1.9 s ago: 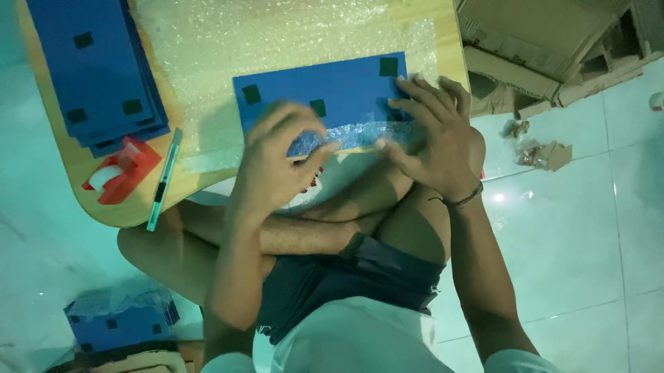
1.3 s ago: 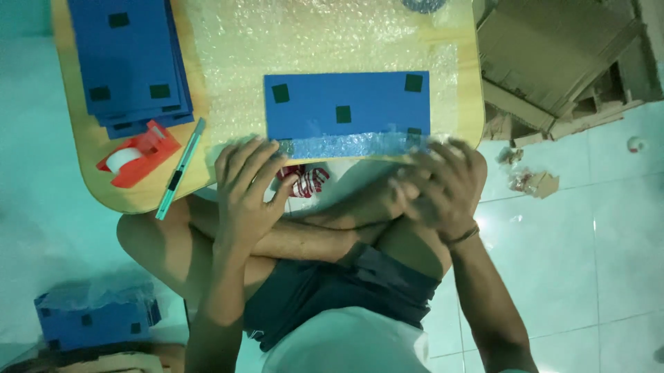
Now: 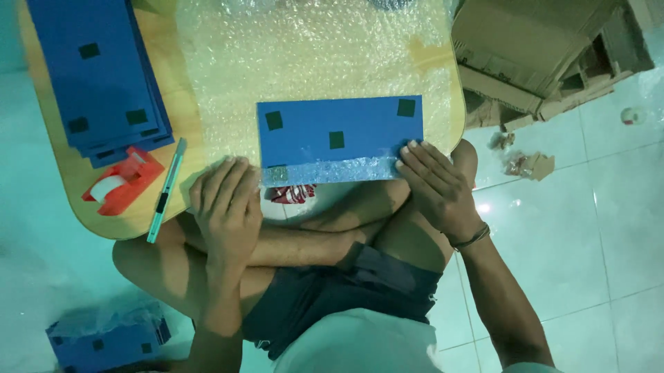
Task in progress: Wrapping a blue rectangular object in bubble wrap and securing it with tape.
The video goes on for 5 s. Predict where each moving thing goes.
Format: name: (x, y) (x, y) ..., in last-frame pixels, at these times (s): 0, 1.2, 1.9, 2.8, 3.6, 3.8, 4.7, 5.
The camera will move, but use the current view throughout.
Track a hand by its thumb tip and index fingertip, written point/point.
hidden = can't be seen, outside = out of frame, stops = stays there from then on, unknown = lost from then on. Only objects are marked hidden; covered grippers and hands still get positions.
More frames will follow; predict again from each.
blue rectangular panel with black pads: (340, 140) (350, 170) (345, 123) (342, 128) (334, 134) (342, 136) (351, 146) (350, 107)
bubble wrap sheet: (316, 78) (327, 93) (325, 74) (322, 81) (320, 86) (322, 85) (334, 107) (334, 81)
left hand: (259, 177)/(253, 162) (226, 200)/(248, 195) (229, 110)/(233, 97) (237, 117)/(231, 101) (332, 178)/(302, 110) (313, 198)/(296, 122) (256, 182)/(267, 159) (220, 138)/(221, 124)
right hand: (406, 177)/(394, 161) (455, 191)/(443, 178) (426, 82)/(422, 74) (433, 88)/(430, 72) (386, 176)/(380, 103) (408, 169)/(385, 119) (441, 162)/(428, 132) (468, 100)/(468, 94)

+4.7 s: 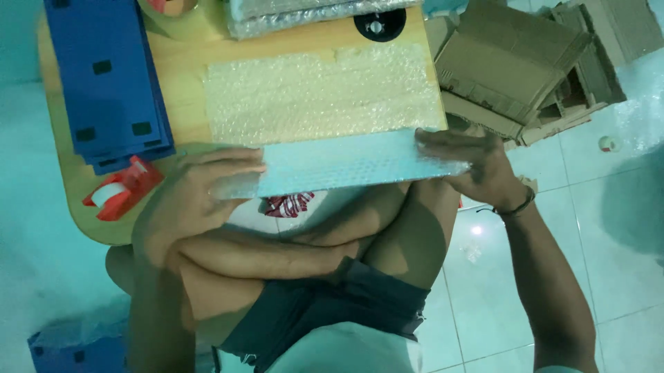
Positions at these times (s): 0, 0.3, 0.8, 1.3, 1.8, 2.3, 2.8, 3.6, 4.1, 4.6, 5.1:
blue rectangular panel with black pads: (344, 162) (344, 125) (342, 110) (339, 110) (338, 107) (342, 107) (342, 108) (343, 105) (342, 107) (342, 111) (342, 112)
bubble wrap sheet: (330, 124) (331, 100) (332, 110) (332, 110) (331, 108) (336, 108) (337, 108) (337, 105) (336, 107) (335, 112) (336, 113)
left hand: (252, 193)/(263, 171) (219, 150)/(220, 137) (222, 113)/(221, 108) (295, 112)/(276, 80) (320, 127)/(305, 86) (311, 128)/(272, 76) (309, 129)/(266, 76) (305, 125)/(255, 79) (305, 128)/(256, 77) stops
right hand: (431, 179)/(418, 150) (456, 122)/(456, 117) (435, 88)/(439, 95) (378, 107)/(388, 71) (367, 126)/(373, 70) (387, 109)/(414, 55) (386, 114)/(415, 53) (428, 87)/(429, 50) (394, 82)/(395, 46) (407, 101)/(402, 59) (397, 109)/(403, 64)

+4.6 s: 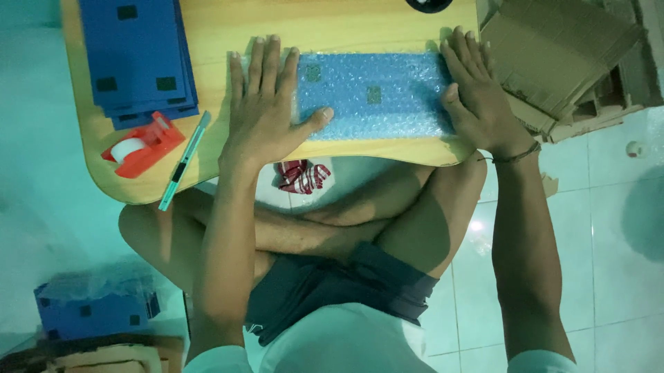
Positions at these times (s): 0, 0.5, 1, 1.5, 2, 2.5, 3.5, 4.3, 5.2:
blue rectangular panel with black pads: (373, 95) (373, 96) (379, 100) (395, 128) (394, 137) (399, 134) (395, 150) (389, 154) (386, 155)
bubble wrap sheet: (366, 95) (367, 96) (372, 99) (381, 120) (381, 126) (387, 118) (395, 150) (390, 159) (387, 163)
left hand: (330, 113)/(290, 51) (328, 110)/(291, 48) (312, 90)/(287, 46) (317, 136)/(265, 112) (311, 115)/(259, 81) (333, 98)/(308, 91) (349, 107)/(338, 87) (335, 98)/(343, 86) (359, 147)/(356, 123)
right hand: (447, 90)/(443, 45) (433, 98)/(443, 51) (438, 107)/(451, 59) (433, 153)/(467, 118) (358, 68)/(364, 32) (371, 54)/(371, 29) (378, 66)/(376, 44) (378, 143)/(372, 94) (373, 149)/(367, 106)

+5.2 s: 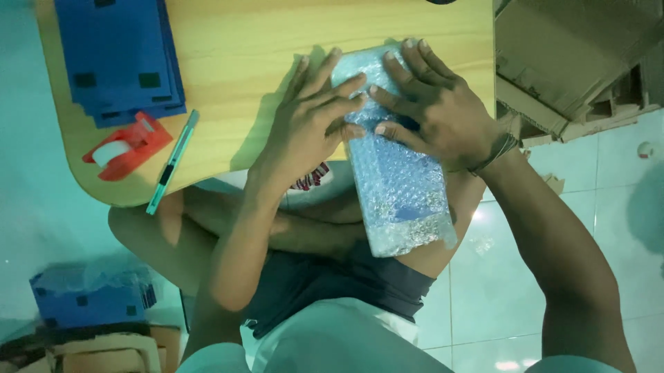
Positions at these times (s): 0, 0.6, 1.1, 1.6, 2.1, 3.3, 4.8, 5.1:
red tape dispenser: (128, 147) (128, 147) (311, 115) (390, 79) (388, 88) (391, 95) (379, 77) (375, 74)
left hand: (366, 131)/(363, 105) (152, 160)/(76, 123) (327, 145)/(296, 95) (390, 111)/(372, 65) (377, 113)/(378, 71) (382, 123)/(378, 77) (385, 104)/(361, 59) (381, 101)/(357, 56)
right hand: (381, 133)/(375, 88) (383, 136)/(381, 86) (378, 140)/(378, 82) (461, 83)/(438, 75) (415, 91)/(414, 60) (443, 96)/(458, 98) (435, 77)/(469, 11) (409, 104)/(435, 41)

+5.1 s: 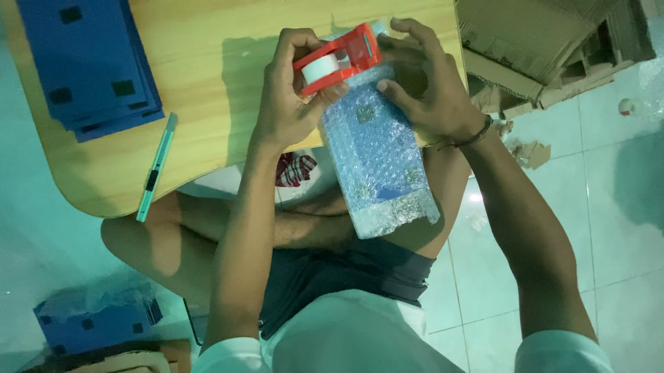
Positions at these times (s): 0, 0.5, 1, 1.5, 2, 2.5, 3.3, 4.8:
red tape dispenser: (338, 61) (210, 35) (212, 52) stops
left hand: (351, 89)/(322, 47) (236, 58)/(191, 33) (356, 80)/(362, 49) (372, 64)/(371, 35) (381, 142)/(364, 103) (379, 149)/(364, 109) (381, 144)/(372, 106) (353, 89)/(362, 87)
right hand: (382, 91)/(397, 25) (381, 93)/(394, 36) (380, 98)/(385, 50) (381, 104)/(379, 61) (382, 98)/(381, 50) (378, 101)/(369, 60) (379, 103)/(360, 60) (376, 90)/(357, 60)

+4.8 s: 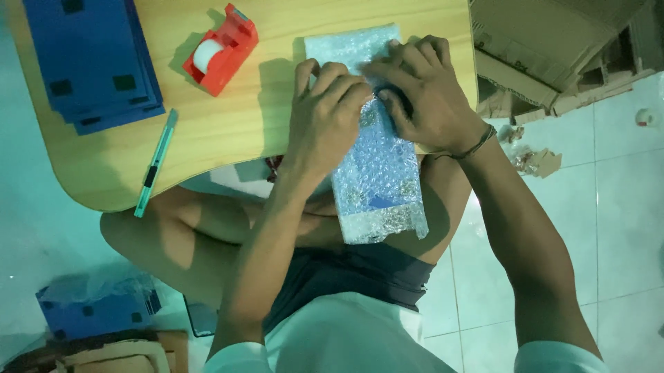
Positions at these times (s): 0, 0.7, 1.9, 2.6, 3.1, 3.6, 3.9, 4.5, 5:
left hand: (360, 95)/(369, 93) (354, 109)/(366, 100) (324, 105)/(325, 94) (342, 97)/(342, 96) (334, 92)/(347, 92) (338, 92)/(345, 97) (338, 93)/(342, 95) (333, 102)/(344, 100) (346, 127)/(351, 112)
right hand: (383, 96)/(365, 66) (383, 96)/(360, 68) (370, 107)/(363, 71) (359, 108)/(361, 70) (363, 88)/(364, 78) (354, 84)/(361, 73) (360, 74)/(365, 67) (361, 82)/(364, 67) (363, 84)/(365, 71)

